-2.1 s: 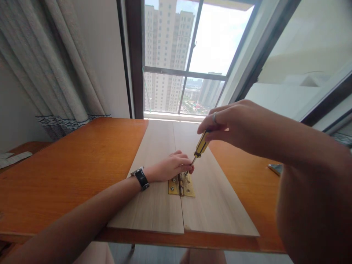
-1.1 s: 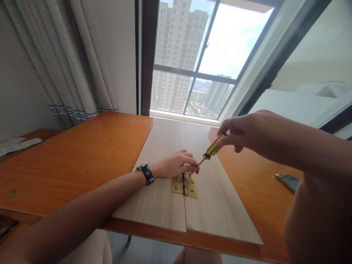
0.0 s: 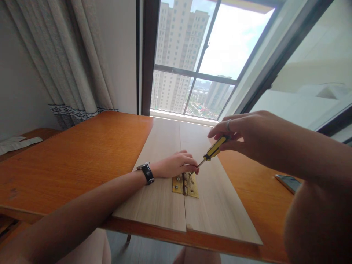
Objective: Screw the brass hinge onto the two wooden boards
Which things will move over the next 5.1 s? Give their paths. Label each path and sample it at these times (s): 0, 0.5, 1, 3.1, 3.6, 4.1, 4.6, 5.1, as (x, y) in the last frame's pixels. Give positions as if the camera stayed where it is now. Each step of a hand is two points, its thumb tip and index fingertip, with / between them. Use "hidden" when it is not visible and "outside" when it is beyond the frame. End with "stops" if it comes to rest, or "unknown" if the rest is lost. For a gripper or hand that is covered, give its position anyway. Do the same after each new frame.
left hand: (198, 170)/(197, 176) (197, 169)/(197, 176) (187, 154)/(192, 159) (184, 160)/(188, 164) (183, 160)/(187, 164) stops
right hand: (219, 141)/(210, 144) (217, 140)/(213, 140) (227, 143)/(221, 143) (217, 154)/(211, 151) (209, 155)/(215, 160) (209, 157)/(202, 148) (215, 155)/(210, 148) (213, 151)/(209, 151)

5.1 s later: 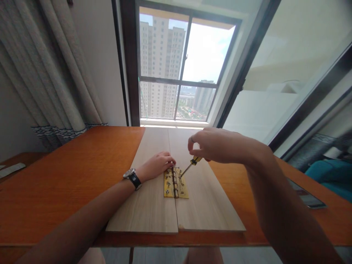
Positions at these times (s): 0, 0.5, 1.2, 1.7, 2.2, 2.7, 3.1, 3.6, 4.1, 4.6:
yellow and black screwdriver: (194, 161) (193, 158) (192, 163) (191, 158) (193, 163) (179, 155) (177, 156) (176, 156) (174, 156) (172, 151)
left hand: (174, 164)/(176, 167) (171, 164)/(175, 167) (171, 163)/(174, 167) (171, 162)/(173, 166) (174, 160)/(173, 162) (170, 153)/(171, 155) (171, 155)/(172, 157) (171, 157)/(173, 158) stops
right hand: (194, 153)/(192, 153) (194, 159)/(189, 150) (192, 158)/(191, 156) (194, 159)/(188, 152) (195, 160)/(205, 163) (182, 153)/(178, 157) (179, 154)/(175, 158) (179, 155)/(175, 158) (171, 154)/(175, 154) (170, 145)/(163, 141)

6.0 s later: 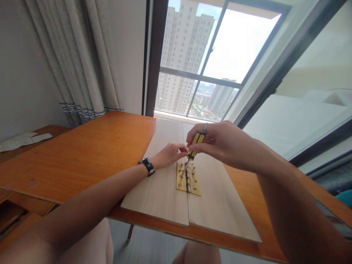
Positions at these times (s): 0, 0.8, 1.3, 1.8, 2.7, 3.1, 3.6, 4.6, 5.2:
yellow and black screwdriver: (193, 151) (192, 158) (188, 160) (196, 155) (195, 158) (196, 156) (196, 158) (195, 159) (213, 145)
right hand: (188, 146)/(189, 147) (193, 158)/(183, 159) (186, 162)/(188, 160) (193, 157)/(193, 154) (193, 160)/(191, 157) (194, 157)/(199, 153) (191, 159)/(197, 157) (190, 144)/(206, 154) (216, 120)/(226, 141)

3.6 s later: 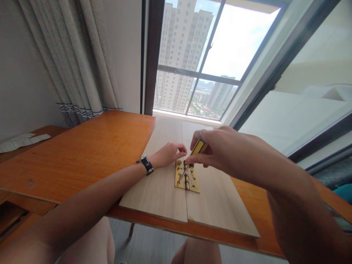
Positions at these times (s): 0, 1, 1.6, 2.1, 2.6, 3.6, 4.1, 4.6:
yellow and black screwdriver: (193, 155) (193, 157) (210, 142) (227, 147) (228, 151) (224, 155) stops
left hand: (185, 154)/(184, 158) (184, 153)/(185, 155) (187, 151)/(186, 151) (199, 176)/(198, 177) (199, 176)/(197, 178) (198, 178)/(198, 172) stops
right hand: (188, 157)/(195, 155) (187, 142)/(204, 152) (213, 117)/(223, 138) (241, 126)/(238, 139) (243, 128)/(238, 141) (243, 133)/(234, 144) (246, 134)/(233, 140) (250, 133)/(239, 137)

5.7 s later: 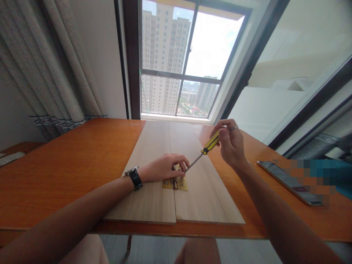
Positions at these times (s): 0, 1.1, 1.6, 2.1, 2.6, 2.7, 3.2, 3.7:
yellow and black screwdriver: (206, 150) (198, 149) (194, 149) stops
left hand: (185, 176)/(188, 170) (187, 177)/(186, 177) (188, 174)/(186, 178) (186, 174)/(187, 177) (187, 172)/(186, 178) (188, 172)/(186, 178) stops
right hand: (220, 129)/(215, 131) (195, 148)/(194, 137) (204, 139)/(190, 130) (196, 143)/(189, 133) (196, 142)/(190, 135) (196, 142)/(191, 135) (190, 148)/(195, 140) (201, 141)/(194, 136)

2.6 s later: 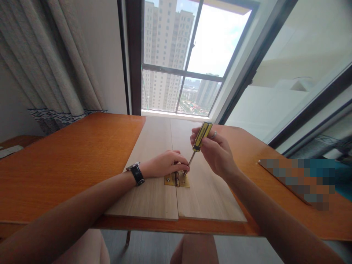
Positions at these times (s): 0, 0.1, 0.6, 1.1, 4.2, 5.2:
right hand: (201, 138)/(195, 132) (201, 139)/(196, 132) (195, 145)/(200, 137) (207, 138)/(199, 133) (265, 161)/(268, 154) (201, 143)/(193, 132)

